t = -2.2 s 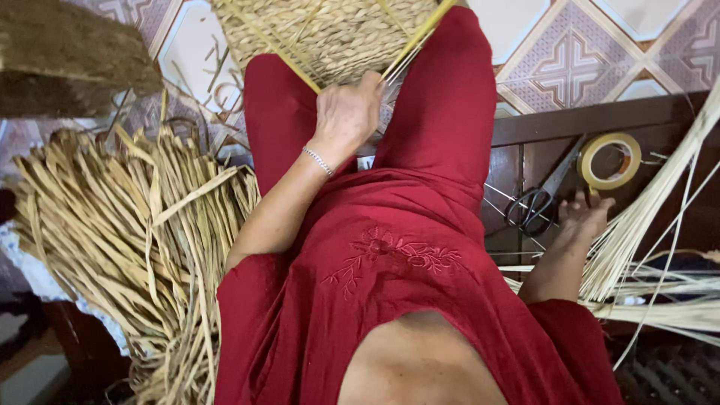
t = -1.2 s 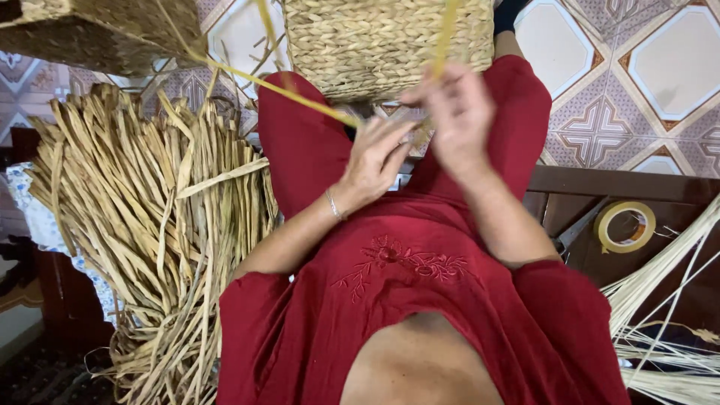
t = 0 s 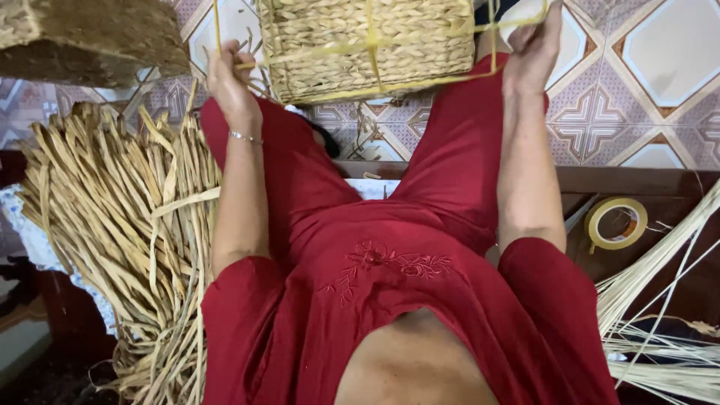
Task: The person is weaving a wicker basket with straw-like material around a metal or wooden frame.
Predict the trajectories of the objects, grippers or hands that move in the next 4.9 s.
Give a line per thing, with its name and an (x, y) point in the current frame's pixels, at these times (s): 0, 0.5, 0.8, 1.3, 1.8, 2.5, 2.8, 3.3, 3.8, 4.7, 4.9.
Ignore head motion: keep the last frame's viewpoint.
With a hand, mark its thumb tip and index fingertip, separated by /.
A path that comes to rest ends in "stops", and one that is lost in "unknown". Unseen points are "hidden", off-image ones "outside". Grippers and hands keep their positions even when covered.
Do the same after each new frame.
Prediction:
yellow wire basket frame: (371, 23) (378, 26) (376, 33) (370, 31) (368, 17) (372, 13) (374, 6) (381, 19) (370, 26) (370, 33) (371, 34)
black-handled scissors: (569, 223) (569, 223) (569, 223) (569, 223) (569, 223) (569, 223) (569, 223) (569, 223) (567, 259) (622, 139) (613, 114)
left hand: (222, 49)/(236, 43) (237, 60)/(244, 55) (235, 68)/(243, 66) (437, 116)/(444, 98) (516, 40)/(503, 47) (519, 49)/(522, 36) (514, 53)/(517, 39) (507, 50)/(505, 54) (510, 66)/(510, 62) (517, 55)/(517, 55) (518, 53)/(517, 53)
right hand: (565, 7)/(543, 23) (553, 38)/(529, 46) (546, 46)/(516, 55) (540, 45)/(507, 58) (537, 51)/(524, 39) (540, 60)/(525, 48) (534, 73)/(531, 61) (584, 228)/(579, 236) (537, 270)/(559, 269) (595, 175)/(635, 138) (600, 163)/(628, 112)

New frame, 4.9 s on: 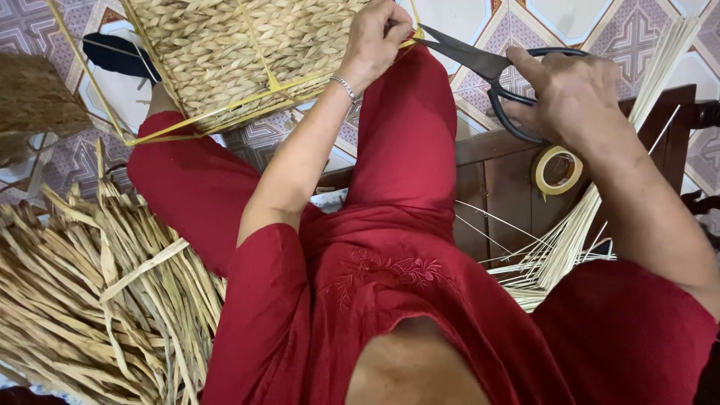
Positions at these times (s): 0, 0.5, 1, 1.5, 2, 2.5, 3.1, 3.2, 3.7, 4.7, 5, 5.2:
black-handled scissors: (495, 68) (468, 45) (464, 51) (463, 48) (459, 45) (461, 52) (499, 64) (500, 67) (488, 79) (549, 200) (541, 200) (539, 200)
left hand: (405, 24)/(404, 24) (417, 30)/(410, 27) (415, 32)/(411, 27) (417, 31)/(413, 26) (414, 32)/(411, 25) (398, 5)/(395, 3) (412, 35)/(406, 46) (412, 36)/(407, 44) (411, 37)/(414, 39) stops
right hand: (506, 110)/(516, 57) (482, 85)/(494, 19) (469, 87)/(500, 48) (466, 83)/(485, 26) (458, 87)/(489, 22) (474, 87)/(495, 40) (494, 100)/(516, 68) (494, 102)/(514, 73) (480, 112)/(493, 85) (524, 206)/(552, 209) (514, 214)/(551, 204) (517, 193)/(555, 187)

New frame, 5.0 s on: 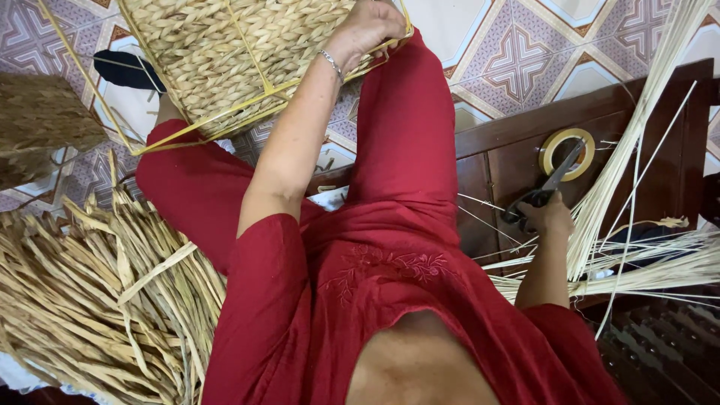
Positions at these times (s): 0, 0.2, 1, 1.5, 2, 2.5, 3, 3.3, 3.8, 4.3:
yellow wire basket frame: (244, 42) (243, 42) (238, 36) (235, 36) (233, 37) (231, 36) (229, 34) (229, 23) (238, 39) (241, 43)
left hand: (403, 32)/(402, 34) (403, 33)/(402, 33) (381, 16)/(383, 14) (389, 23)/(389, 26) (393, 33)/(389, 30) (394, 39)/(391, 39) (396, 40)/(391, 48) (400, 32)/(401, 36) (394, 45)/(395, 32) (315, 83)/(309, 64)
right hand: (521, 203)/(561, 191) (523, 181)/(562, 172) (398, 41)/(393, 39) (405, 45)/(398, 47) (404, 45)/(400, 42) (407, 36)/(397, 26) (404, 40)/(399, 31) (408, 32)/(401, 22) (408, 30)/(403, 35) (398, 26)/(399, 32)

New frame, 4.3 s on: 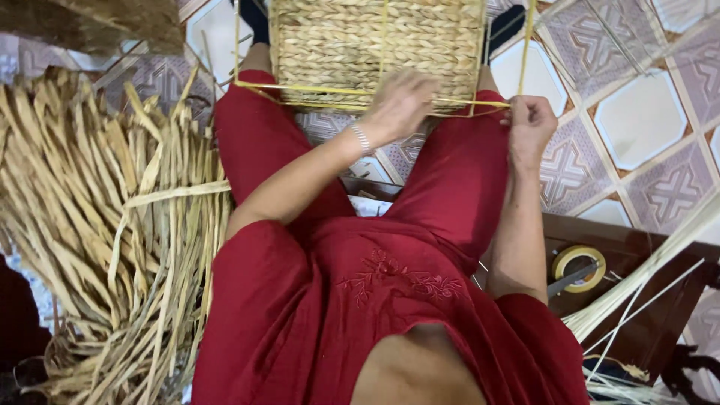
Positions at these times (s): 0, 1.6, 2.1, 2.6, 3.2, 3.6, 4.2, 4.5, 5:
yellow wire basket frame: (382, 45) (416, 27) (385, 14) (379, 15) (380, 10) (383, 6) (373, 13) (399, 29) (361, 27)
bundle of thin pale strips: (652, 268) (652, 268) (652, 268) (640, 320) (712, 355) (675, 311) (630, 255) (602, 221) (565, 201)
left hand: (431, 106)/(436, 88) (351, 75)/(346, 74) (345, 64)/(338, 70) (339, 69)/(334, 71) (342, 70)/(337, 72) (343, 69)/(341, 71) (343, 68)/(334, 71) (370, 85)/(372, 57) (441, 173)/(443, 168)
right hand: (518, 97)/(515, 102) (501, 73)/(502, 68) unknown

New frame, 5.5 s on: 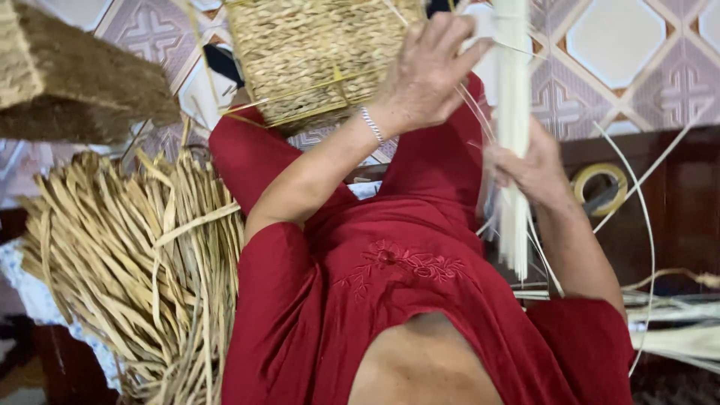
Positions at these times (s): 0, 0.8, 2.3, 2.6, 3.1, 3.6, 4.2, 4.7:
yellow wire basket frame: (326, 39) (319, 36) (331, 39) (324, 9) outside (335, 5) (330, 70) (330, 70)
bundle of thin pale strips: (512, 129) (672, 211) (681, 224) stops
tied bundle of pale strips: hidden hidden hidden hidden hidden hidden (474, 45) (424, 95)
left hand: (451, 79)/(482, 39) (358, 86)/(352, 61) (351, 94)/(353, 93) (352, 101)/(355, 100) (357, 96)/(354, 98) (362, 103)/(363, 103) (345, 87)/(336, 72) (344, 53)/(350, 56)
right hand: (493, 150)/(498, 127) (667, 192)/(701, 201) outside unknown

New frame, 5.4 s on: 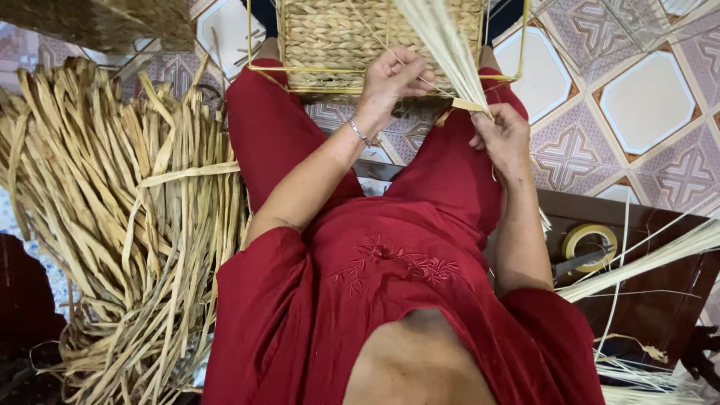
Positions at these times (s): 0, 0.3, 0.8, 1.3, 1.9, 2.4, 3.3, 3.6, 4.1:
tied bundle of pale strips: (472, 96) (477, 94) (546, 103) (606, 129) (600, 128) (598, 125) (602, 144) stops
single thin pale strip: (416, 73) (409, 67) (419, 47) (385, 35) (337, 18) (346, 28) (425, 79) (445, 70) (450, 57)
left hand: (418, 59)/(419, 58) (402, 49)/(411, 49) (363, 16)/(372, 21) (326, 7)/(333, 4) (280, 5)/outside (304, 18)/(305, 15) (326, 69)/(327, 67) (305, 65)/(308, 60) (271, 47)/(275, 36)
right hand: (475, 114)/(477, 114) (485, 113)/(482, 113) (543, 110)/(541, 115) (602, 129)/(597, 132) (582, 127)/(598, 120) (590, 118)/(624, 113) (559, 64)/(559, 64) (570, 72)/(567, 76) (576, 77)/(573, 77)

